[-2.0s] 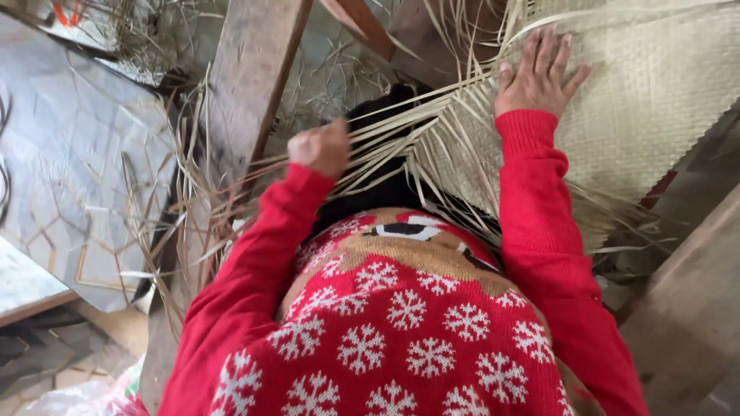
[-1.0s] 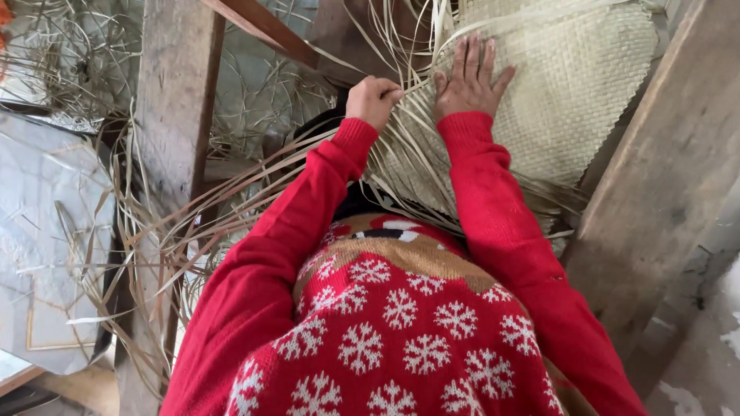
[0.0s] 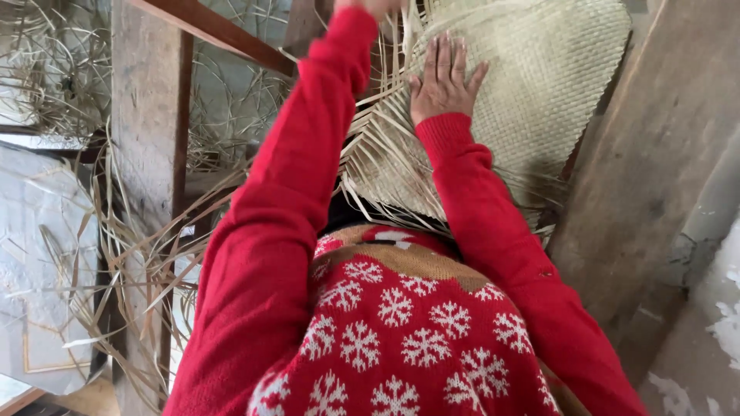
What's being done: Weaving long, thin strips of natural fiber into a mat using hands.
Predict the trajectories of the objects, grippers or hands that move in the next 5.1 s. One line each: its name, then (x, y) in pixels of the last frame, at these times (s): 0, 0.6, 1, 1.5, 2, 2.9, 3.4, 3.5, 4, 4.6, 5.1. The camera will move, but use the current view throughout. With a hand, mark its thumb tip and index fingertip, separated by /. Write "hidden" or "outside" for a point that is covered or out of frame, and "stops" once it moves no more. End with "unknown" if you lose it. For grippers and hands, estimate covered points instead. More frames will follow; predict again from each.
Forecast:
left hand: (398, 56)/(392, 53) (390, 91)/(377, 107) (384, 100)/(371, 116) (386, 105)/(379, 114) (377, 107)/(373, 113) (383, 106)/(383, 112) (387, 107)/(389, 109) (385, 107)/(383, 110) (385, 109)/(383, 111) (386, 107)/(385, 110) (390, 110)/(392, 107)
right hand: (413, 75)/(434, 40) (418, 71)/(440, 36) (421, 70)/(445, 44) (419, 74)/(446, 47) (413, 69)/(455, 37) (429, 72)/(455, 50) (388, 95)/(393, 96) (385, 82)/(390, 88) (394, 77)/(400, 78) (398, 75)/(409, 79) (405, 113)/(420, 103)

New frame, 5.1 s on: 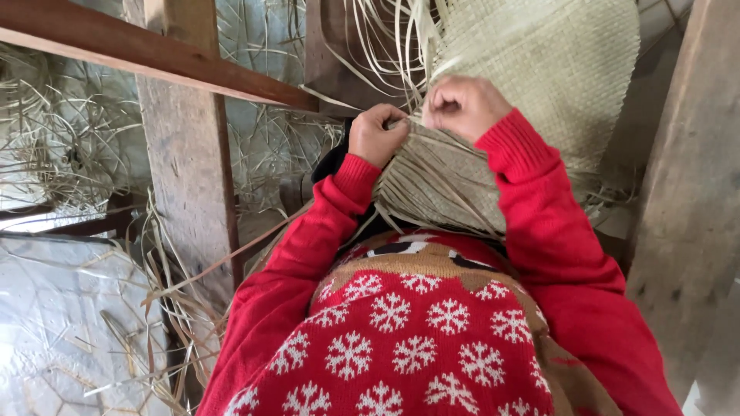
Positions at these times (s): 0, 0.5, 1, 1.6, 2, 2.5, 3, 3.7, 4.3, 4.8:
left hand: (406, 125)/(407, 121) (409, 128)/(411, 126) (403, 131)/(406, 130) (404, 129)/(407, 127) (396, 129)/(401, 114) (409, 123)/(411, 123) (403, 123)/(395, 139) (404, 114)/(404, 122) (396, 119)/(405, 124) (412, 110)/(399, 128)
right hand: (424, 128)/(438, 116) (436, 109)/(438, 99) (415, 131)/(405, 107) (408, 148)/(407, 140) (422, 137)/(424, 134) (425, 135)/(424, 131) (419, 81)/(430, 99) (422, 135)/(427, 123) (420, 89)/(423, 101) (415, 100)/(411, 103)

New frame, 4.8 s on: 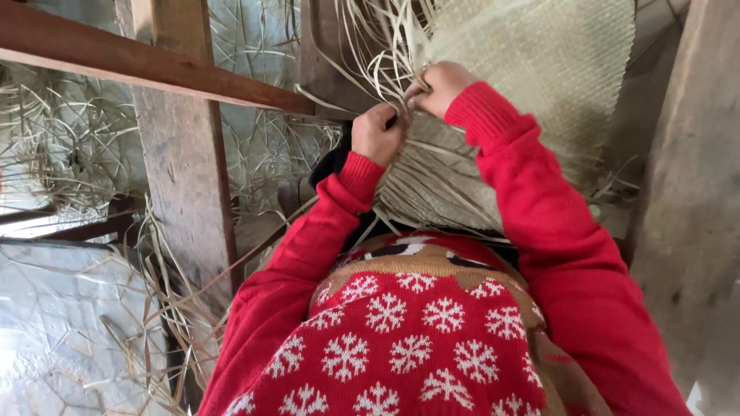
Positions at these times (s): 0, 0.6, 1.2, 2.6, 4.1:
left hand: (409, 113)/(396, 130) (407, 107)/(407, 110) (404, 105)/(403, 108) (416, 94)/(416, 101) (417, 109)/(423, 95)
right hand: (411, 103)/(407, 105) (427, 119)/(427, 119) (420, 114)/(427, 120) (441, 85)/(448, 84) (413, 74)/(419, 75)

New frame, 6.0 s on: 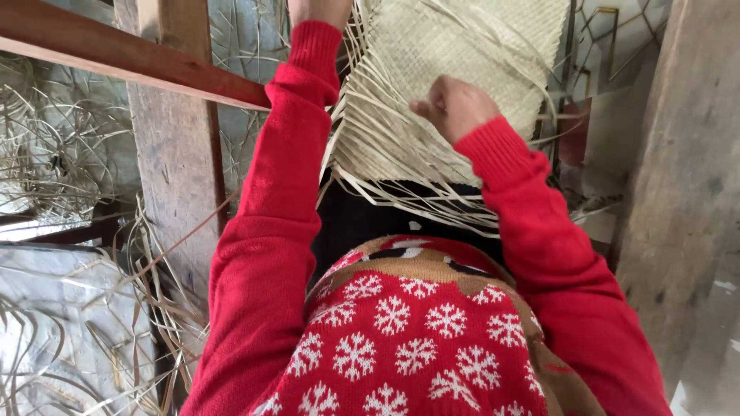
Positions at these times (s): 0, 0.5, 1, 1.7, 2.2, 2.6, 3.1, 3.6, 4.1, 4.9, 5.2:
woven straw mat with loose fiber strips: hidden (476, 83) (492, 101) (483, 108) (481, 113) (483, 109) (479, 113) (482, 109) (483, 122) (490, 108) (497, 106)
right hand: (413, 117)/(432, 110) (434, 162)/(438, 169) (444, 188)/(454, 189) (406, 124)/(402, 116) (403, 129)/(399, 120) (413, 117)/(403, 110) (404, 100)/(401, 102) (378, 108)/(380, 112) (250, 362)/(264, 361) (433, 51)/(432, 28) (416, 69)/(437, 32)

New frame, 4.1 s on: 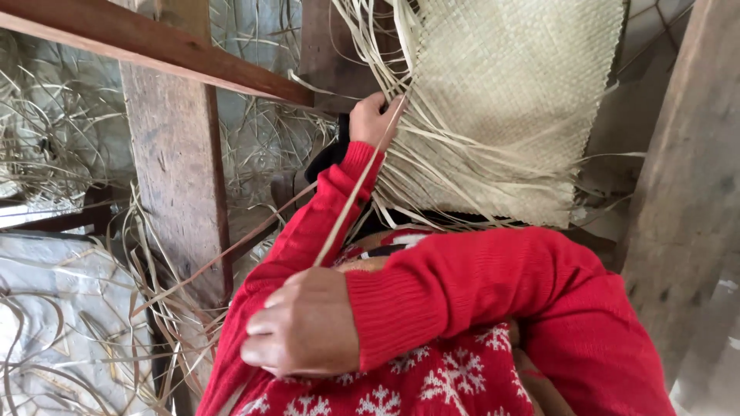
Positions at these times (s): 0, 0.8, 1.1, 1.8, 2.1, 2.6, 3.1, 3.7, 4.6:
woven straw mat with loose fiber strips: (503, 102) (505, 90) (512, 89) (514, 98) (521, 96) (515, 89) (515, 84) stops
left hand: (402, 95)/(386, 116) (397, 89)/(398, 98) (401, 96)/(407, 102) (310, 177)/(310, 186) (397, 99)/(383, 104) (397, 100)/(393, 104) (404, 93)/(391, 108) (408, 97)/(402, 110) (407, 97)/(408, 99)
right hand: (258, 348)/(273, 347) (449, 26)/(450, 1) (429, 47)/(451, 8) (436, 50)/(456, 11) (437, 48)/(461, 10) (413, 74)/(405, 67) (399, 68)/(397, 63) (433, 51)/(438, 67) (423, 109)/(431, 110)

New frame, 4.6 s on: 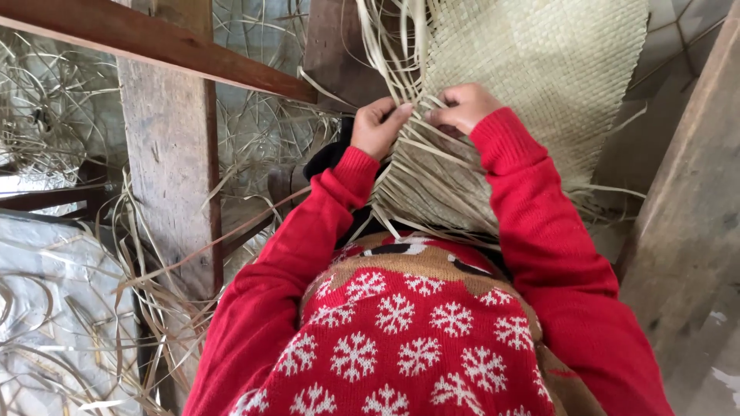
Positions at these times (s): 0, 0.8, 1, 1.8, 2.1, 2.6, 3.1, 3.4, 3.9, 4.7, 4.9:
left hand: (412, 105)/(413, 106) (402, 127)/(404, 134) (400, 126)/(402, 131) (399, 125)/(405, 130) (405, 127)/(409, 130) (383, 125)/(387, 119) (403, 116)/(402, 127) (403, 119)/(395, 130) (402, 119)/(392, 132) (410, 108)/(404, 121) (413, 109)/(407, 120)
right hand: (427, 118)/(435, 119) (417, 117)/(423, 117) (408, 103)/(413, 104) (422, 135)/(439, 135) (419, 136)/(431, 135) (414, 144)/(421, 138) (414, 106)/(414, 114) (395, 29)/(398, 45) (399, 82)/(403, 88) (426, 102)/(437, 105) (419, 116)/(423, 123)

